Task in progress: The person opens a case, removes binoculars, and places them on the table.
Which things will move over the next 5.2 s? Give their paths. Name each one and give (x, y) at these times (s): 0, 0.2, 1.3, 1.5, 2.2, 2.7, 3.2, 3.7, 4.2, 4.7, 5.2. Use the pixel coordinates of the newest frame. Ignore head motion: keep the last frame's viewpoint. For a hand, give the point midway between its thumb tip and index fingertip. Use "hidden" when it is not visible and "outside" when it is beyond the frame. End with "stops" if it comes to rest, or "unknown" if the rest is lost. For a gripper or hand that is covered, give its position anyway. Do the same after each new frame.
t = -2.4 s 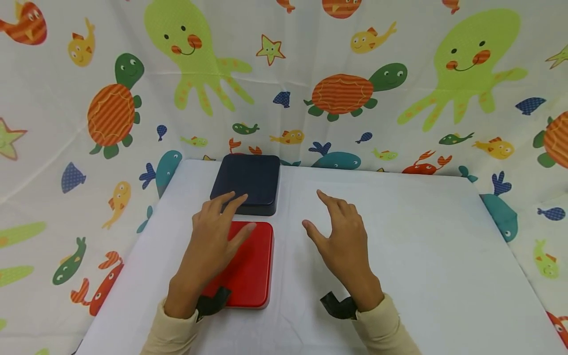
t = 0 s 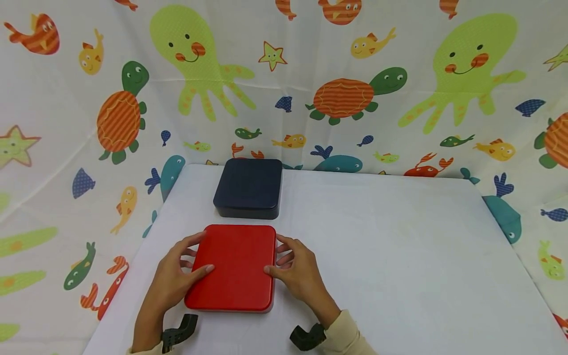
red square case lid: (234, 266) (234, 266) (253, 261) (260, 260) (291, 258) (316, 259) (332, 263) (337, 267) (337, 269) stops
left hand: (203, 251) (201, 252) (216, 244) (224, 243) (256, 242) (280, 245) (297, 249) (305, 254) (306, 256) (305, 258) (305, 252)
right hand: (265, 252) (264, 253) (285, 246) (293, 246) (323, 247) (347, 250) (363, 253) (367, 259) (366, 262) (364, 264) (350, 249)

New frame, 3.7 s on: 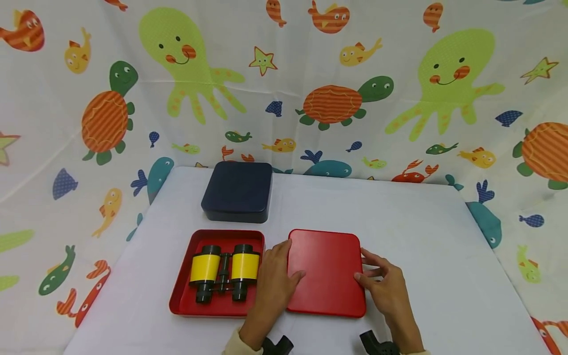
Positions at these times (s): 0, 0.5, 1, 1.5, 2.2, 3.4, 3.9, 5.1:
left hand: (293, 257) (294, 259) (293, 261) (293, 255) (235, 255) (199, 265) (199, 269) (192, 265)
right hand: (354, 263) (353, 266) (352, 268) (338, 253) (292, 246) (239, 257) (238, 265) (240, 260)

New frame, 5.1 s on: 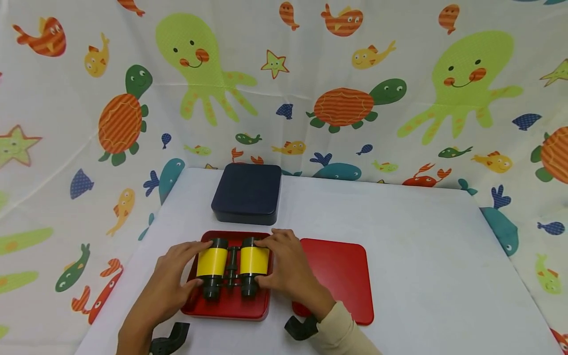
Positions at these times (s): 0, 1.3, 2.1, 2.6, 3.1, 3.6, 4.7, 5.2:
yellow and black binoculars: (233, 266) (296, 264) (340, 269) (362, 271) (380, 272) (399, 275) (423, 281) (424, 281)
left hand: (202, 265) (265, 259) (312, 261) (335, 261) (353, 261) (375, 264) (400, 271) (402, 271)
right hand: (249, 262) (317, 263) (364, 270) (384, 273) (402, 275) (421, 279) (448, 286) (449, 285)

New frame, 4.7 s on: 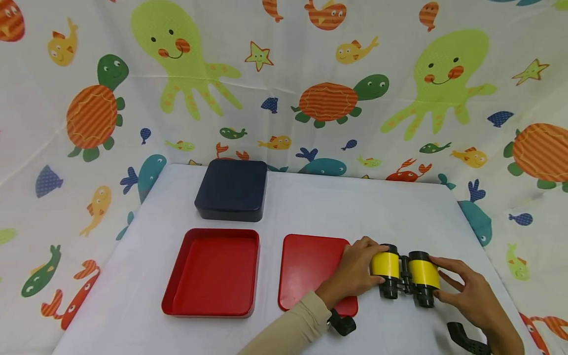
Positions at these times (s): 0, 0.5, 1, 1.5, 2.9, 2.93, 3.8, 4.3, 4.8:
left hand: (383, 264) (385, 264) (377, 249) (348, 220) (252, 182) (250, 181) (213, 176) (205, 180) (204, 182)
right hand: (427, 278) (429, 276) (411, 251) (376, 219) (285, 186) (283, 185) (255, 180) (254, 182) (253, 185)

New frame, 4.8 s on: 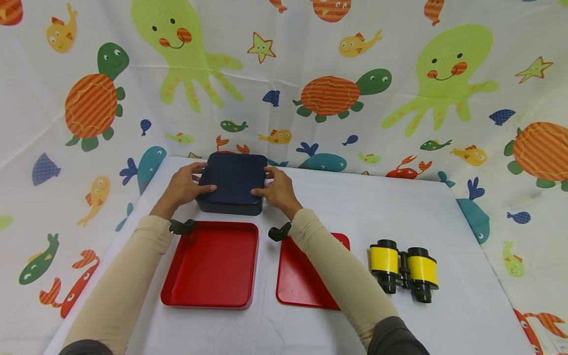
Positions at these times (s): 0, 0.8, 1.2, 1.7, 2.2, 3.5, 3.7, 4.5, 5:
dark blue square case lid: (233, 177) (232, 177) (232, 176) (249, 175) (269, 176) (313, 191) (314, 192) (309, 197) (310, 198)
left hand: (204, 175) (204, 178) (204, 177) (218, 175) (241, 176) (288, 189) (290, 191) (286, 197) (286, 198)
right hand: (253, 179) (253, 180) (255, 178) (271, 178) (292, 181) (335, 194) (336, 195) (331, 199) (330, 201)

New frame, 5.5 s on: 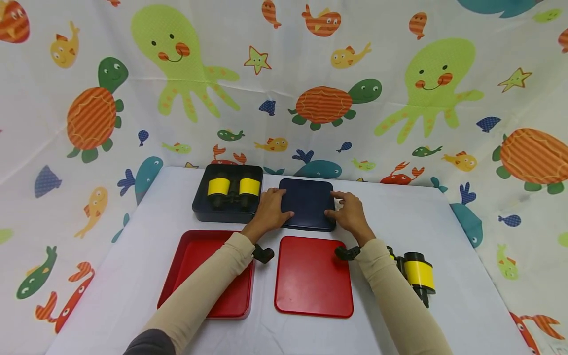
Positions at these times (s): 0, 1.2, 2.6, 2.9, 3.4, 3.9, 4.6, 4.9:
yellow and black binoculars: (233, 191) (233, 191) (232, 193) (232, 194) (232, 194) (231, 192) (236, 183) (244, 181)
left hand: (284, 201) (236, 185) (211, 188) (209, 189) (207, 190) (204, 188) (209, 179) (217, 179)
right hand: (324, 202) (262, 187) (240, 187) (241, 189) (242, 190) (242, 188) (249, 180) (258, 179)

